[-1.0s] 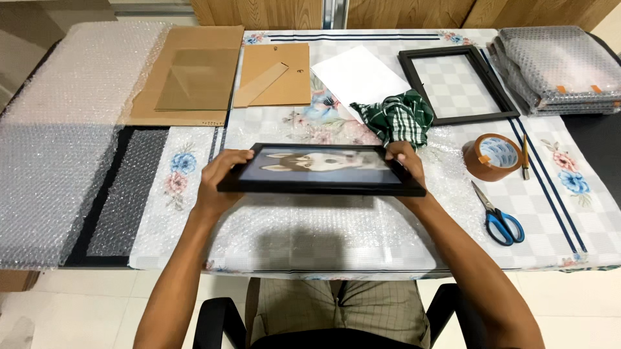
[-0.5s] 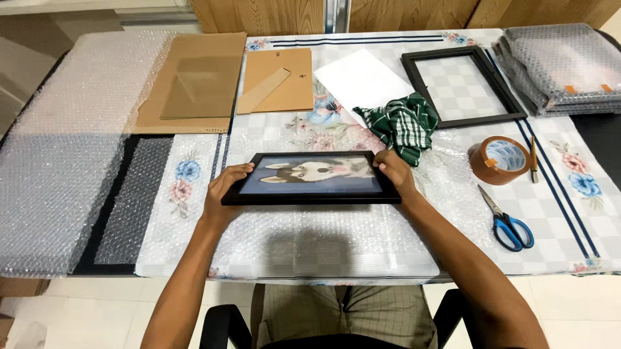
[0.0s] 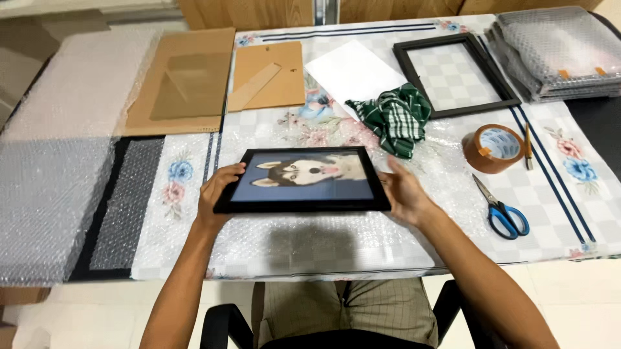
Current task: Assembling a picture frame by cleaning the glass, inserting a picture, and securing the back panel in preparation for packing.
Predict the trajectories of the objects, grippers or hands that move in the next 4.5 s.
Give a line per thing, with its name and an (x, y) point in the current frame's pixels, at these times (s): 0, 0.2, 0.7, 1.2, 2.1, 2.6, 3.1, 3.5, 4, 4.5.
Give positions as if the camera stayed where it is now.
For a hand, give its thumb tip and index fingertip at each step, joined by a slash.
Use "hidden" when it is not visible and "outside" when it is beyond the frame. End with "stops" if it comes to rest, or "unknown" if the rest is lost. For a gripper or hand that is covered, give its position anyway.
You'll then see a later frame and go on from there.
left hand: (248, 184)/(240, 181) (245, 190)/(242, 189) (247, 181)/(243, 188) (220, 186)/(226, 184) (231, 182)/(231, 165) (247, 195)/(246, 180) (245, 201)/(242, 185) (242, 202)/(239, 187) (256, 197)/(253, 184) (254, 198)/(246, 187)
right hand: (388, 155)/(357, 171) (373, 171)/(363, 173) (372, 162)/(364, 153) (367, 159)/(362, 153) (376, 160)/(376, 151) (369, 131)/(360, 123) (367, 119)/(351, 137) (370, 120)/(359, 136) (363, 137)/(366, 132) (360, 144)/(363, 140)

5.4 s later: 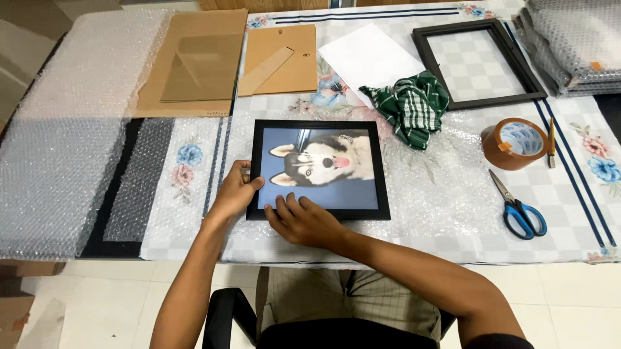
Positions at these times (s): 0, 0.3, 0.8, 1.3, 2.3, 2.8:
left hand: (261, 179)/(255, 166) (264, 190)/(256, 165) (260, 208)/(260, 211) (259, 214)/(262, 214) (278, 165)/(268, 144) (278, 172)/(270, 146)
right hand: (278, 217)/(267, 207) (274, 217)/(265, 207) (280, 214)/(270, 212) (283, 220)/(278, 217) (364, 155)/(372, 132) (416, 113)/(426, 95)

